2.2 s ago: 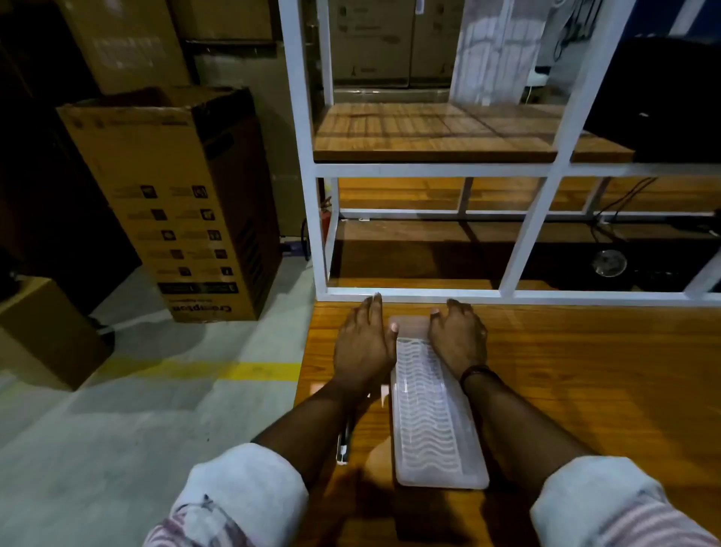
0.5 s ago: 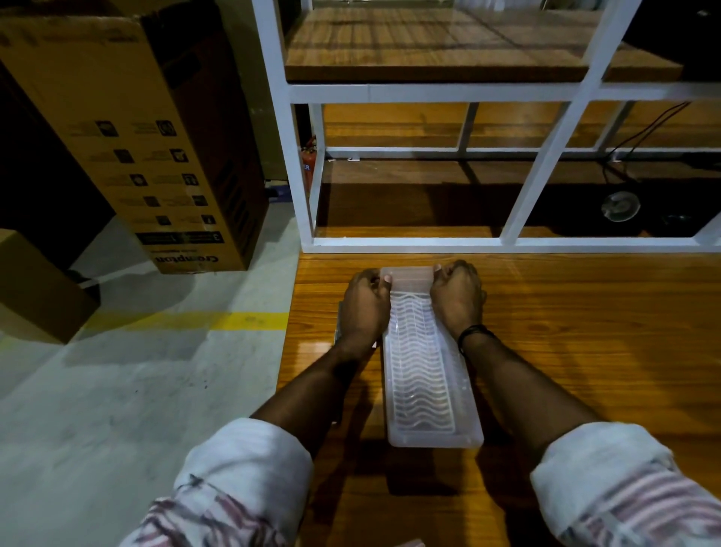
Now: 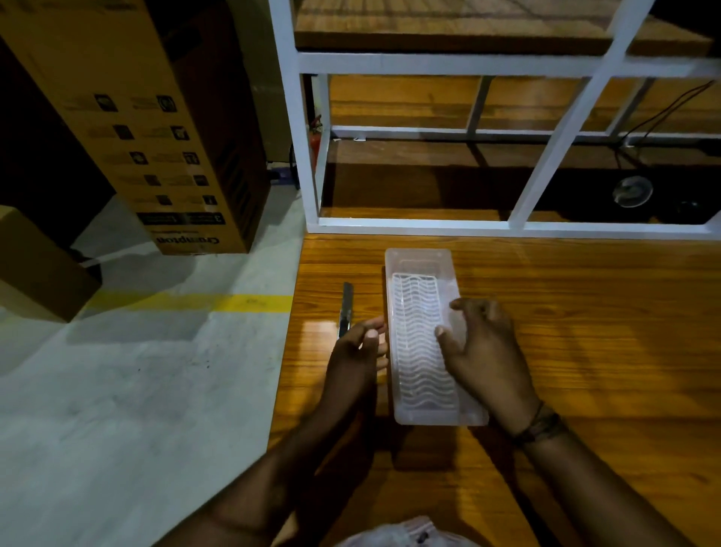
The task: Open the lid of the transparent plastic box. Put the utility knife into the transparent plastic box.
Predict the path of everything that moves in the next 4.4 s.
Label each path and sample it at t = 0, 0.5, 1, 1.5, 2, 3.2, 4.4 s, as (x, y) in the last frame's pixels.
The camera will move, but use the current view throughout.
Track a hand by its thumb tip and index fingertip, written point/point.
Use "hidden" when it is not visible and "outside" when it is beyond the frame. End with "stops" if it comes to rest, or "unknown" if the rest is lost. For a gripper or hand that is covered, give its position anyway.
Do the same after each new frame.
transparent plastic lid: (429, 332) (430, 332) (431, 328) (440, 320) (443, 320) (492, 332) (490, 333)
left hand: (377, 328)/(386, 322) (379, 353)/(390, 332) (387, 358)/(393, 334) (406, 359)/(404, 328) (409, 371)/(400, 328) (347, 356)/(343, 361) (353, 354)/(343, 363)
right hand: (438, 330)/(454, 308) (377, 356)/(433, 320) (387, 341)/(438, 311) (407, 324)/(443, 302) (415, 317)/(444, 299) (516, 331)/(522, 319) (467, 334)/(459, 314)

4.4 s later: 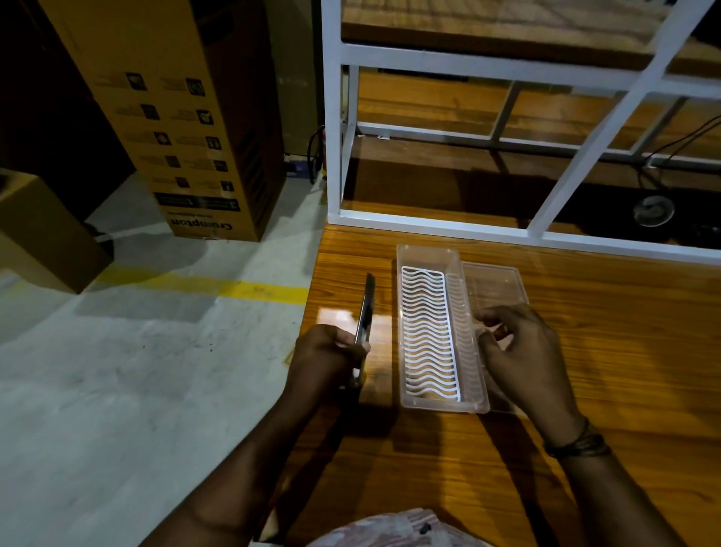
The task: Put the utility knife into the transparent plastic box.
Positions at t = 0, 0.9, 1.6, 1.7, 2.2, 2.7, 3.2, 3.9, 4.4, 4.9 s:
metal utility knife: (364, 323) (439, 299) (437, 304) (437, 304) (436, 312) (436, 316) (437, 317) (436, 310) stops
left hand: (368, 343)/(358, 351) (443, 379)/(435, 288) (440, 378)/(432, 292) (439, 379)/(432, 294) (438, 379)/(431, 292) (435, 381)/(432, 292) (437, 378)/(432, 291) stops
right hand: (483, 332)/(477, 313) (434, 273)/(424, 287) (431, 295)/(437, 269) (431, 299)/(445, 266) (431, 317)/(444, 275) (430, 324)/(445, 281) (431, 330)/(447, 283) (437, 340)/(445, 297) (437, 344)/(443, 304) (439, 334)/(445, 302)

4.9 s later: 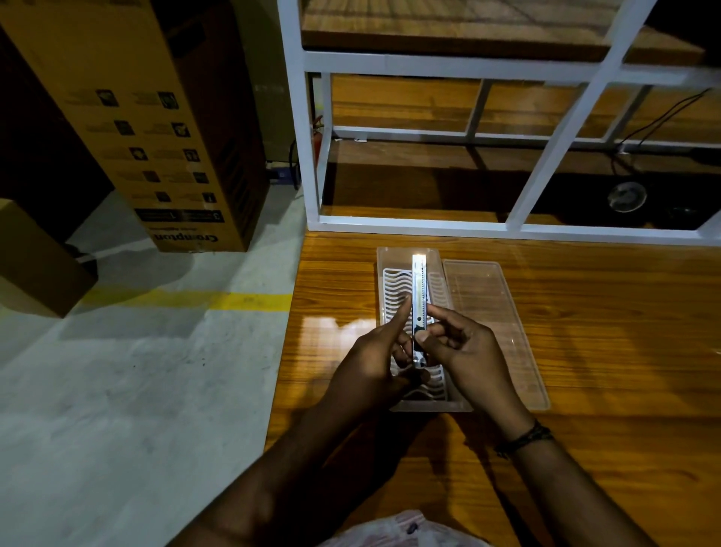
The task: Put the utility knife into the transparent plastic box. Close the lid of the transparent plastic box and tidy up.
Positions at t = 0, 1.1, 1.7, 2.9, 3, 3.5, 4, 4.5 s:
transparent plastic lid: (487, 330) (487, 330) (487, 330) (487, 329) (488, 330) (485, 324) (463, 303) (422, 320)
metal utility knife: (419, 310) (418, 313) (402, 316) (407, 326) stops
left hand: (422, 376)/(410, 294) (412, 374)/(414, 306) (382, 344)/(379, 321) (380, 344)/(379, 324) (382, 344)/(379, 324) (382, 344)/(378, 322) (383, 347)/(378, 304) (381, 349)/(379, 305)
right hand: (419, 336)/(423, 303) (419, 333)/(415, 308) (402, 336)/(401, 327) (466, 310)/(489, 290) (467, 332)/(518, 307) (472, 353)/(517, 329) (466, 309)/(448, 285) (379, 343)/(408, 292)

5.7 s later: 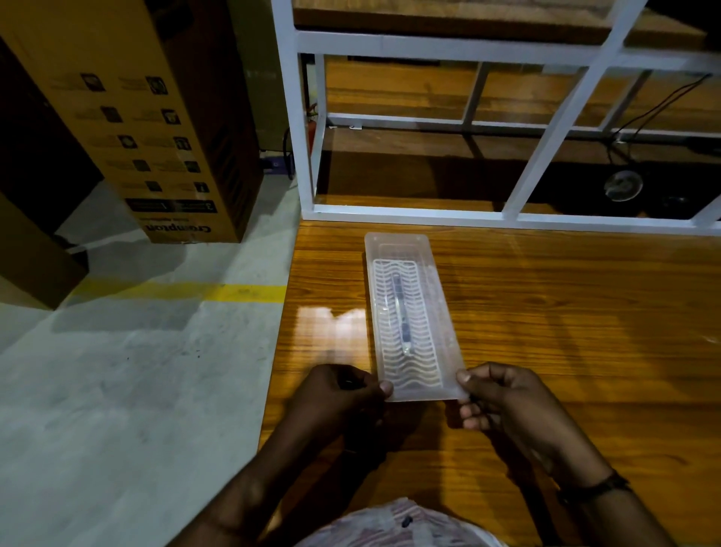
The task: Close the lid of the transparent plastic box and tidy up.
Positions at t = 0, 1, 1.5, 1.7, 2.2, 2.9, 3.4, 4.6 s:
left hand: (392, 385)/(384, 402) (371, 301)/(369, 310) (371, 303)/(374, 308) (371, 302)/(376, 306) (368, 240)/(372, 257) (369, 237)/(371, 250) (369, 268)/(366, 291) (379, 382)/(370, 362)
right hand: (458, 377)/(461, 387) (440, 299)/(439, 314) (439, 300)/(438, 314) (440, 300)/(438, 310) (430, 241)/(428, 248) (417, 236)/(419, 241) (425, 256)/(426, 274) (454, 374)/(445, 371)

